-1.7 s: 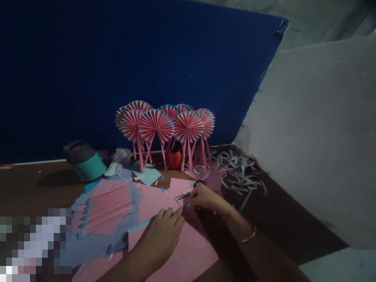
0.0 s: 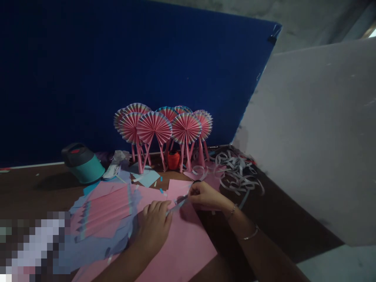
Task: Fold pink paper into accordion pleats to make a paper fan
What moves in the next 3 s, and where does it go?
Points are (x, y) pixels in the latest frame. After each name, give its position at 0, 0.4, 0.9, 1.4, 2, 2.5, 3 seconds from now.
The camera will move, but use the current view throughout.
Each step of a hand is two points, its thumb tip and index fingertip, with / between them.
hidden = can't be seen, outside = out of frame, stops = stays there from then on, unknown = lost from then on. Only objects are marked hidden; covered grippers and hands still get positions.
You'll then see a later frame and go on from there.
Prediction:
pink paper sheet with blue border: (176, 246) (176, 245) (172, 245) (171, 246) (168, 244) (169, 243) (174, 243)
left hand: (167, 212)/(172, 205) (169, 209)/(171, 214) (169, 207)/(171, 212) (169, 207)/(172, 210) (166, 203)/(169, 206) (166, 204)/(169, 208) (169, 207)/(171, 211)
right hand: (190, 200)/(189, 201) (184, 202)/(184, 190) (186, 199)/(188, 201) (184, 199)/(186, 202) (185, 184)/(188, 189) (189, 188)/(185, 184) (188, 195)/(183, 198)

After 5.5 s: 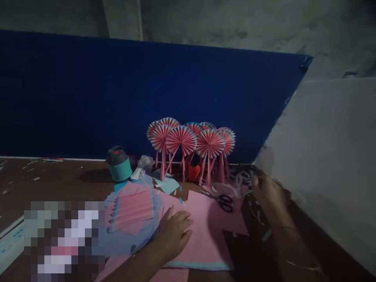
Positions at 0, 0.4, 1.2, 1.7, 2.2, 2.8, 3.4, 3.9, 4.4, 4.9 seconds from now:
roll of white tape: hidden (195, 193) (187, 203) (192, 199) (190, 197) (188, 201) (201, 195) (226, 192) stops
strip of white tape: hidden hidden hidden hidden hidden hidden (180, 197) (188, 195) stops
left hand: (191, 231)/(196, 225) (181, 213)/(185, 200) (179, 206)/(180, 207) (155, 186)/(156, 181) (166, 197)/(164, 181) (180, 205)/(182, 202) (170, 195)/(170, 198) (163, 190)/(160, 194) (161, 195)/(159, 198) (162, 194)/(159, 197)

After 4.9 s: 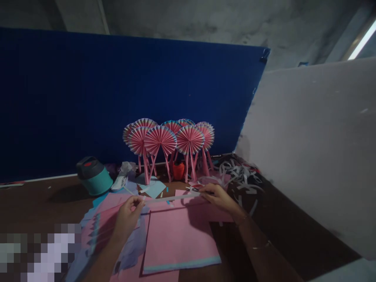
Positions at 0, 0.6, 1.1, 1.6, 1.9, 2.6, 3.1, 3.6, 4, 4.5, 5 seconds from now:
roll of white tape: (209, 186) (208, 184) (225, 184) stops
strip of white tape: (172, 198) (170, 194) (162, 198) (161, 198) (166, 201) (172, 205) (173, 208) stops
left hand: (145, 201)/(142, 205) (142, 202)/(143, 203) (135, 199)/(138, 201) (144, 200)/(145, 201) (145, 199)/(146, 201) (148, 204)/(148, 209) (147, 207)/(147, 214) stops
right hand: (200, 194)/(197, 194) (203, 187)/(199, 189) (219, 183)/(214, 176) (198, 185)/(193, 157) (180, 206)/(177, 204) (193, 203)/(189, 197) (192, 205)/(187, 196) (191, 206)/(186, 198) stops

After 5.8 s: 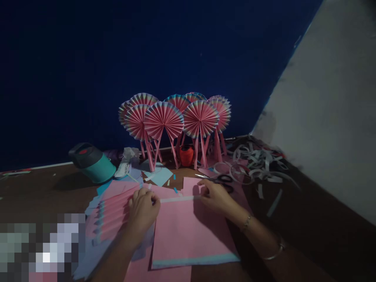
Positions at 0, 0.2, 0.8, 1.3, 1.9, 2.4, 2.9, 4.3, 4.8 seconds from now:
strip of white tape: (179, 199) (179, 199) (180, 199) (185, 199) stops
left hand: (154, 199)/(156, 204) (154, 199)/(156, 204) (153, 201)/(154, 198) (177, 215)/(189, 202) (177, 215)/(186, 202) (176, 215)/(185, 202) (179, 216)/(188, 200) unknown
right hand: (205, 198)/(197, 187) (205, 197)/(197, 187) (206, 194)/(199, 184) (205, 193)/(198, 182) (212, 191)/(203, 181) (218, 192)/(205, 182) (218, 193)/(211, 191) (218, 196)/(210, 192) (219, 197)/(211, 193)

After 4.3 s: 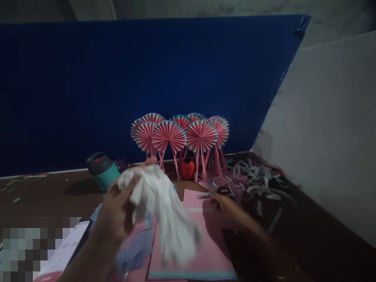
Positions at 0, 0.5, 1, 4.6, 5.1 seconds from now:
crumpled white cloth: hidden hidden (194, 220) hidden (131, 167)

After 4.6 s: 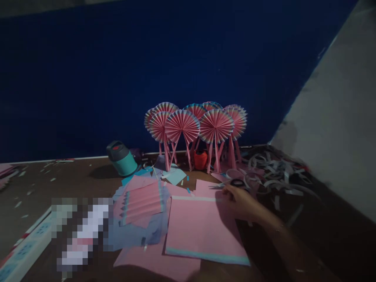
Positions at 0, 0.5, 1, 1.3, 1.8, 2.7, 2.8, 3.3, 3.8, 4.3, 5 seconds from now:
pink paper sheet with blue border: (201, 228) (201, 228) (201, 228) (202, 230) (205, 232) (199, 233) (197, 233) (194, 220) (195, 225) stops
strip of white tape: (196, 198) (196, 198) (196, 198) (198, 200) (199, 201) (195, 200) (194, 199) (192, 190) (194, 193) hidden hidden
right hand: (229, 201)/(223, 197) (229, 199)/(223, 198) (230, 202)/(222, 198) (223, 199)/(217, 196) (218, 201)/(211, 200) (218, 202)/(212, 198) (220, 202)/(214, 198) (221, 191)/(220, 193) (216, 192)/(219, 194) (215, 194)/(214, 193) (219, 191)/(217, 195)

